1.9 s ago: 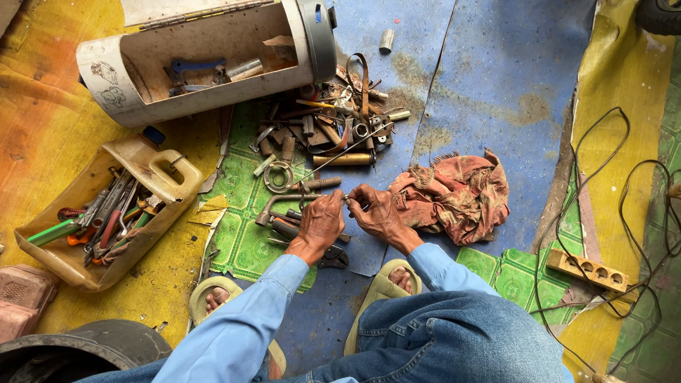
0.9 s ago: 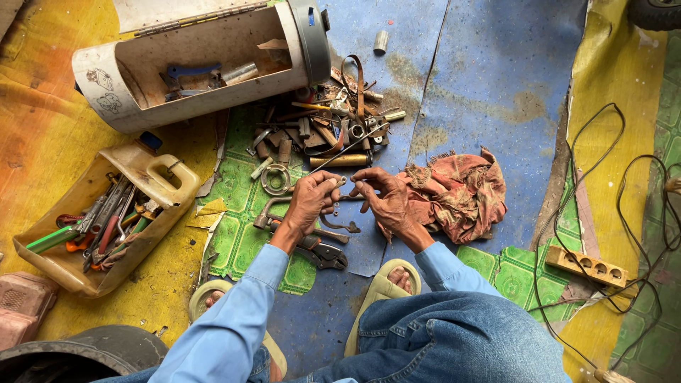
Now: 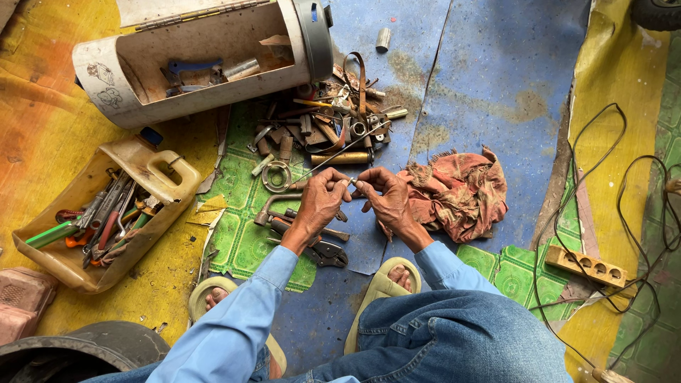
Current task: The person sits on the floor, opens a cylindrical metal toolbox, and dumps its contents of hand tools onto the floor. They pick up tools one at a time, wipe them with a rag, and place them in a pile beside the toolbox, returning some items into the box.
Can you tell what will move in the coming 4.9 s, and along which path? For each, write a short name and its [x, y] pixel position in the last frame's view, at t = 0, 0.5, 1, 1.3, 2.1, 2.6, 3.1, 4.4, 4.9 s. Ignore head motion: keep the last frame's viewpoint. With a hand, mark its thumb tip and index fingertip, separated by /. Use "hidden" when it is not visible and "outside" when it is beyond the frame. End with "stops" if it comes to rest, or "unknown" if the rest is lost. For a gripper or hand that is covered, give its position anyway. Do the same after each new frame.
curved metal brake caliper with bolt: [348, 184] [348, 186] [347, 188] [347, 190] [349, 191] [349, 193] [343, 184] [292, 215] [297, 225]
left hand: [346, 182]/[348, 185] [346, 183]/[349, 187] [348, 186]/[349, 191] [344, 184]/[346, 190] [348, 186]/[348, 191] [347, 187]/[348, 194] [350, 186]/[345, 182] [294, 179]/[299, 187] [310, 189]/[315, 195]
right hand: [359, 184]/[360, 180] [353, 187]/[356, 182] [357, 189]/[358, 181] [355, 190]/[355, 182] [358, 192]/[358, 183] [357, 192]/[358, 183] [356, 181]/[357, 179] [345, 219]/[345, 216] [340, 193]/[342, 194]

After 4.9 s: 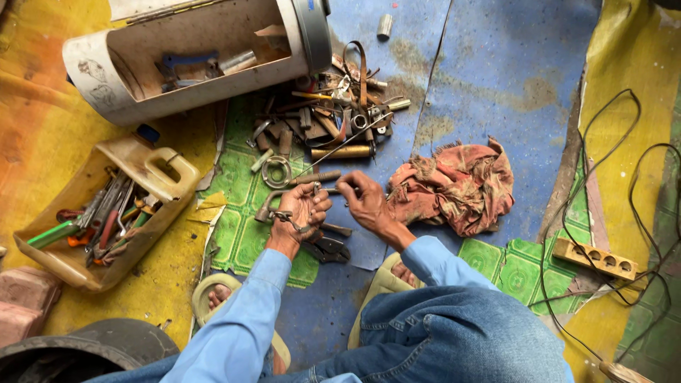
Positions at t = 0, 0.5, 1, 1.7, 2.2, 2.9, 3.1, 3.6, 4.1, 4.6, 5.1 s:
curved metal brake caliper with bolt: [298, 220] [309, 220] [312, 219] [314, 222] [307, 218] [323, 207] [328, 206] [332, 205] [344, 170] [267, 90] [261, 113]
left hand: [311, 184]/[316, 189] [326, 186]/[330, 187] [329, 186]/[334, 189] [329, 188]/[332, 189] [318, 184]/[323, 184] [328, 174]/[328, 175] [331, 175]/[330, 177] [334, 180]/[333, 181] [349, 144]/[355, 147] [270, 47]/[276, 52] [262, 65]/[271, 67]
right hand: [342, 187]/[344, 188] [339, 185]/[339, 184] [340, 186]/[342, 185] [345, 191]/[346, 186] [353, 211]/[349, 202] [339, 178]/[340, 171] [340, 180]/[341, 172] [345, 183]/[346, 177] [362, 142]/[359, 138] [282, 50]/[285, 43] [274, 71]/[278, 62]

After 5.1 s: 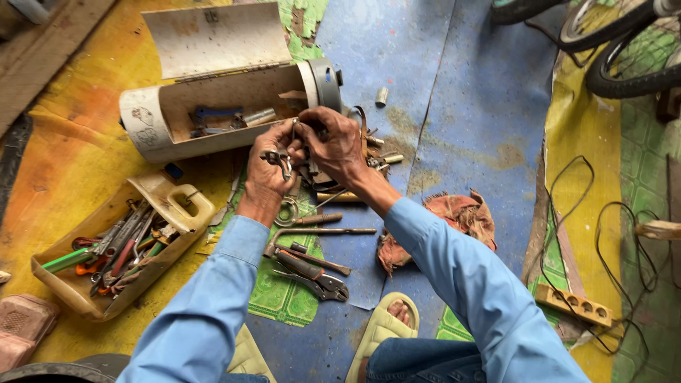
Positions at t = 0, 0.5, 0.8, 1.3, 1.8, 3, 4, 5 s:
curved metal brake caliper with bolt: [282, 157] [285, 164] [285, 168] [284, 172] [296, 177] [295, 188] [213, 146] [224, 126]
left hand: [287, 120]/[293, 122] [289, 127]/[289, 129] [288, 129]/[291, 130] [288, 131]/[290, 131] [299, 138]/[301, 137] [299, 149]/[300, 155] [193, 113]/[181, 108] [216, 103]/[201, 98]
right hand: [298, 125]/[302, 118] [303, 133]/[303, 126] [300, 137]/[302, 128] [300, 137]/[301, 129] [307, 129]/[312, 147] [299, 143]/[302, 166] [390, 146]/[392, 145] [380, 169]/[370, 161]

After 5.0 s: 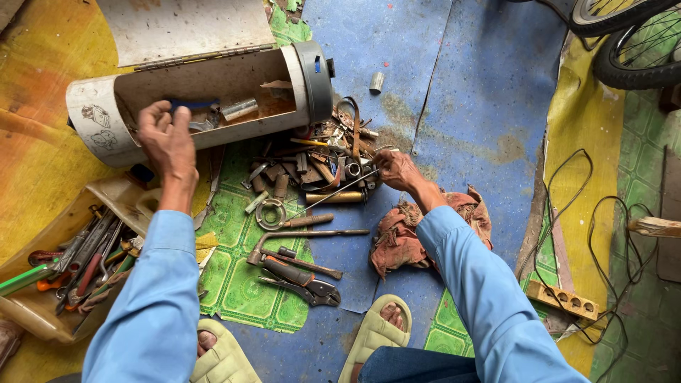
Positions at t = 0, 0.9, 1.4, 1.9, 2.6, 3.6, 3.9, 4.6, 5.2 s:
curved metal brake caliper with bolt: [198, 121] [180, 121] stops
dirty red rag: [420, 234] [420, 234] [420, 234] [444, 239] [411, 208] [377, 218] [388, 207] [379, 208] [426, 200]
dark square metal bracket: [362, 171] [385, 169] [349, 159] [347, 182] [375, 212] hidden hidden hidden [320, 170]
left hand: [186, 97]/[167, 89] [258, 158]/[226, 111] [345, 176]/[334, 160] [346, 192]/[345, 183] [397, 226]/[399, 209] [371, 215]/[365, 199] [376, 217]/[378, 199] [369, 206]/[368, 188] [328, 172]/[326, 168]
right hand: [375, 166]/[364, 156] [385, 161]/[386, 155] [354, 151]/[355, 149] [394, 230]/[395, 207] [403, 170]/[400, 154] [361, 205]/[365, 200] [382, 189]/[380, 182] [376, 197]/[375, 176] [426, 176]/[426, 173]

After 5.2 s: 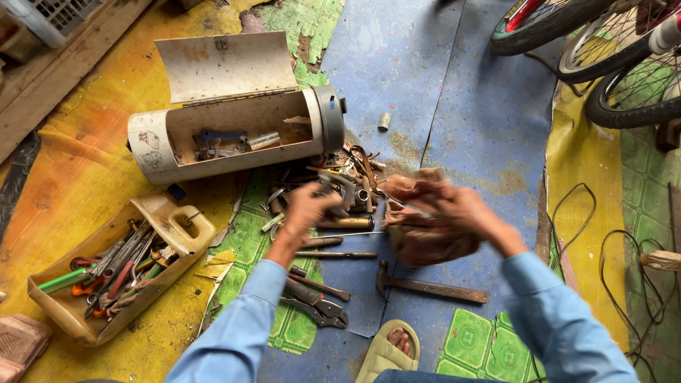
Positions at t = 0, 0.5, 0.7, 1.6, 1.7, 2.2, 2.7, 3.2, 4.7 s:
dirty red rag: [428, 220] [447, 238] [444, 231] [433, 228] [433, 228] [433, 228] [444, 235] [422, 240] [388, 244]
dark square metal bracket: [332, 194] [218, 127] [230, 139] [240, 141] stops
short silver metal sleeve: [384, 121] [384, 121] [384, 121] [388, 146] [385, 152] [356, 191] [338, 212] [360, 229] hidden
left hand: [339, 195]/[337, 192] [240, 125]/[208, 114] [242, 137]/[215, 120] [238, 151]/[231, 148] [240, 150]/[232, 145] [338, 184]/[335, 181] [335, 206]/[338, 211] [362, 228]/[367, 223] [382, 257]/[379, 255]
right hand: [430, 202]/[430, 200] [455, 227]/[473, 218] [438, 198]/[452, 179] [383, 142]/[392, 144] [379, 152]/[386, 155] [365, 186]/[363, 189] [406, 216]/[413, 195] [416, 236]/[411, 219] [388, 250]/[389, 232]

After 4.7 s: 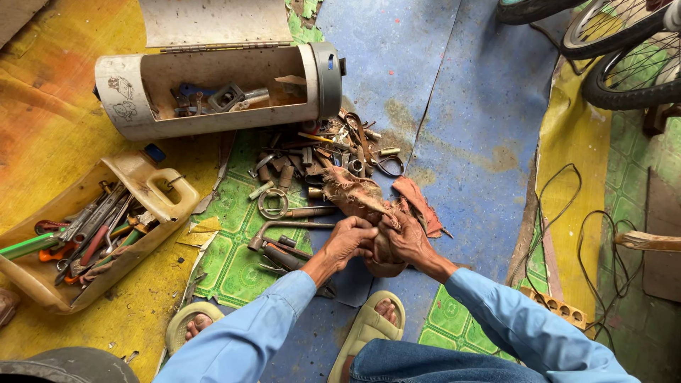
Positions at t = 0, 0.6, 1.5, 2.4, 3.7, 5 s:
dirty red rag: [380, 216] [379, 216] [382, 211] [402, 204] [439, 215] [439, 215]
short silver metal sleeve: hidden hidden [360, 211] [329, 194] hidden hidden
metal socket tube: [389, 151] [389, 151] [389, 151] [389, 151] [386, 153] [353, 186]
left hand: [373, 229]/[370, 227] [367, 223]/[361, 210] [352, 201]/[357, 202] [329, 187]/[330, 187] [101, 200]/[95, 188] [352, 193]/[350, 187]
right hand: [380, 222]/[382, 204] [375, 218]/[367, 211] [387, 207]/[381, 205] [423, 194]/[426, 199] [392, 152]/[388, 151] [354, 198]/[356, 194]

